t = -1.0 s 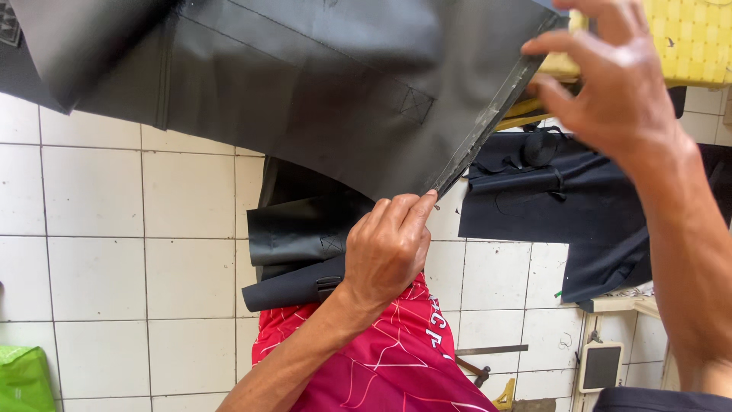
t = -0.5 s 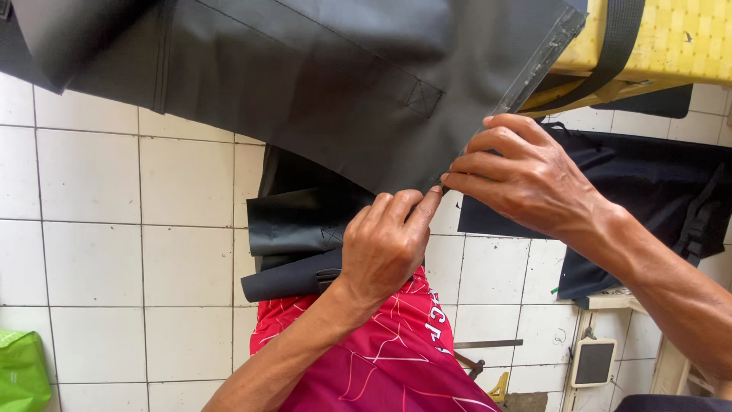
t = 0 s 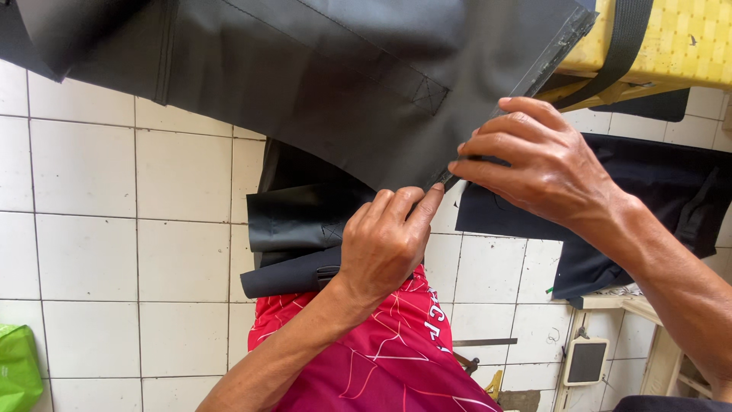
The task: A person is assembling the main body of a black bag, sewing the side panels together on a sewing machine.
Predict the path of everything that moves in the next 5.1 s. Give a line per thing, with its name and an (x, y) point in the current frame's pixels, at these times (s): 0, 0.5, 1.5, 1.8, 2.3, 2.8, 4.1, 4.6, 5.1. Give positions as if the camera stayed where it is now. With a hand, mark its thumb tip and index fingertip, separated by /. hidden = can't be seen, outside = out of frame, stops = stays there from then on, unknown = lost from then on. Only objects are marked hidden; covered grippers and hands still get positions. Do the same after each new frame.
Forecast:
black bag panel with rounded flap: (315, 63) (319, 51) (336, 35) (338, 33) (332, 31) (327, 32) stops
left hand: (421, 201)/(439, 190) (407, 211)/(434, 193) (415, 211)/(427, 191) (412, 201)/(420, 186) (404, 191)/(409, 186) (406, 188)/(401, 181) (403, 186)/(398, 181) (403, 183)/(399, 178) (390, 186)/(388, 182)
right hand: (466, 173)/(456, 171) (560, 103)/(573, 83) (570, 52)/(557, 39) (563, 51)/(563, 30) (557, 55)/(566, 23) (551, 53)/(562, 30) (551, 55)/(559, 31) (553, 56)/(575, 33) (562, 67)/(534, 68)

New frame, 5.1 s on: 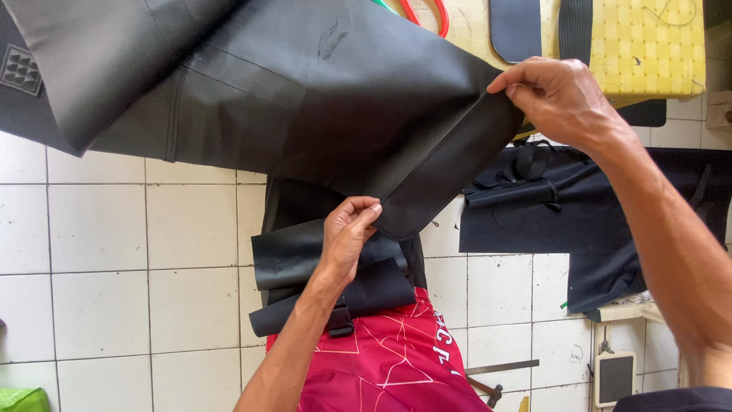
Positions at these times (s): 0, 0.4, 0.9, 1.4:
black bag panel with rounded flap: (307, 89) (301, 98) (299, 106) (292, 107)
left hand: (380, 213)/(378, 210) (359, 217)/(357, 211) (337, 222)/(338, 216) (328, 216)/(331, 208)
right hand: (516, 95)/(492, 99) (515, 106)/(484, 103) (508, 102)/(481, 107) (491, 106)/(466, 105)

